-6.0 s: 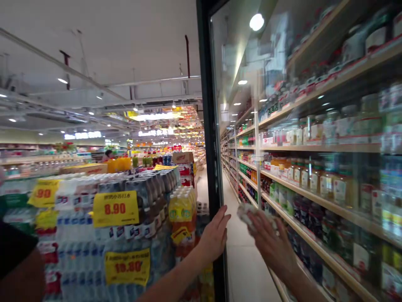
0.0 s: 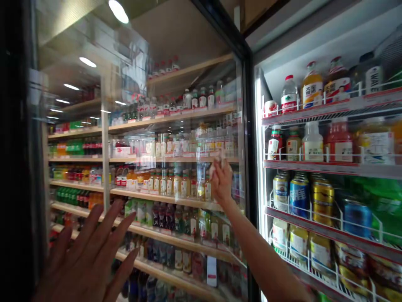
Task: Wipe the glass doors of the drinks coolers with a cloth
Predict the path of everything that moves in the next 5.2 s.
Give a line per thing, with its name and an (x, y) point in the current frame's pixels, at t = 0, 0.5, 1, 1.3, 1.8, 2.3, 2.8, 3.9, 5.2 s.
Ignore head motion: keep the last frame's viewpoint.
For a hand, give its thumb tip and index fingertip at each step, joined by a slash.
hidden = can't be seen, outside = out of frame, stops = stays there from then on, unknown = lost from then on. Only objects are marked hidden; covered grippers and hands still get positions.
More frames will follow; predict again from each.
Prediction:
crumpled white cloth: (218, 163) (223, 164) (219, 157) (136, 212) (148, 205) (154, 175) (140, 162) (150, 155) (182, 173)
right hand: (215, 174)/(212, 163) (219, 176)/(216, 165) (212, 169)/(210, 157) (140, 235)/(129, 225) (153, 222)/(144, 212) (147, 207)/(139, 193) (185, 186)/(186, 170) (196, 194)/(196, 176) (188, 183)/(187, 172)

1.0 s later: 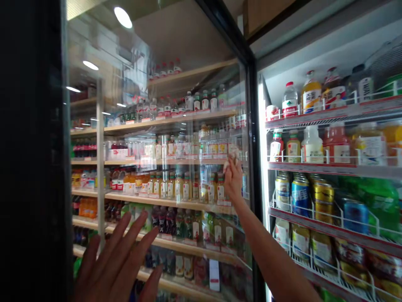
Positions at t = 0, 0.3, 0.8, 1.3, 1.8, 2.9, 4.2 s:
crumpled white cloth: (232, 159) (156, 217) (166, 210) (175, 179) (162, 166) (171, 158) (198, 176)
left hand: (149, 265)/(158, 232) (146, 264)/(153, 231) (143, 254)/(147, 221) (175, 203)/(177, 178) (173, 172)/(172, 159) (179, 182)/(183, 164) (161, 197)/(161, 161)
right hand: (225, 171)/(222, 160) (162, 241)/(150, 231) (173, 227)/(164, 217) (169, 211)/(161, 197) (202, 189)/(205, 173) (216, 197)/(215, 179) (205, 186)/(203, 175)

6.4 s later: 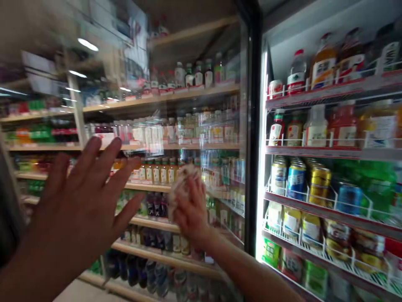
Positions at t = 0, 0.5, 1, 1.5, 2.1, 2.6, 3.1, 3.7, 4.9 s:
crumpled white cloth: (185, 190) (182, 154) (182, 137) (174, 107) (161, 69) outside outside (54, 49) (127, 168)
right hand: (185, 202)/(182, 185) (192, 163)/(191, 144) (197, 144)/(191, 127) (188, 123)/(181, 97) (163, 105)/(164, 63) (210, 117)/(230, 94) (213, 125)/(219, 102) (186, 126)/(184, 104) (133, 179)/(129, 161)

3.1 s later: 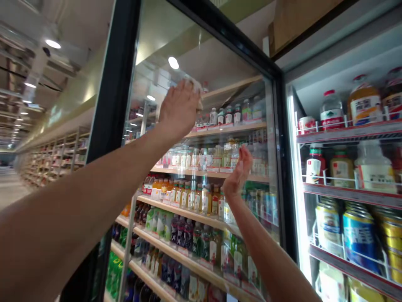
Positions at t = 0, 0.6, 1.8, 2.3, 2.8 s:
crumpled white cloth: (190, 96) (159, 129) (174, 194) (200, 197) (199, 212)
left hand: (203, 112)/(205, 102) (165, 156)/(175, 141) (170, 201)/(179, 183) unknown
right hand: (240, 165)/(245, 148) (219, 166)/(218, 150) (176, 203)/(176, 189) (204, 199)/(205, 192) (194, 220)/(194, 207)

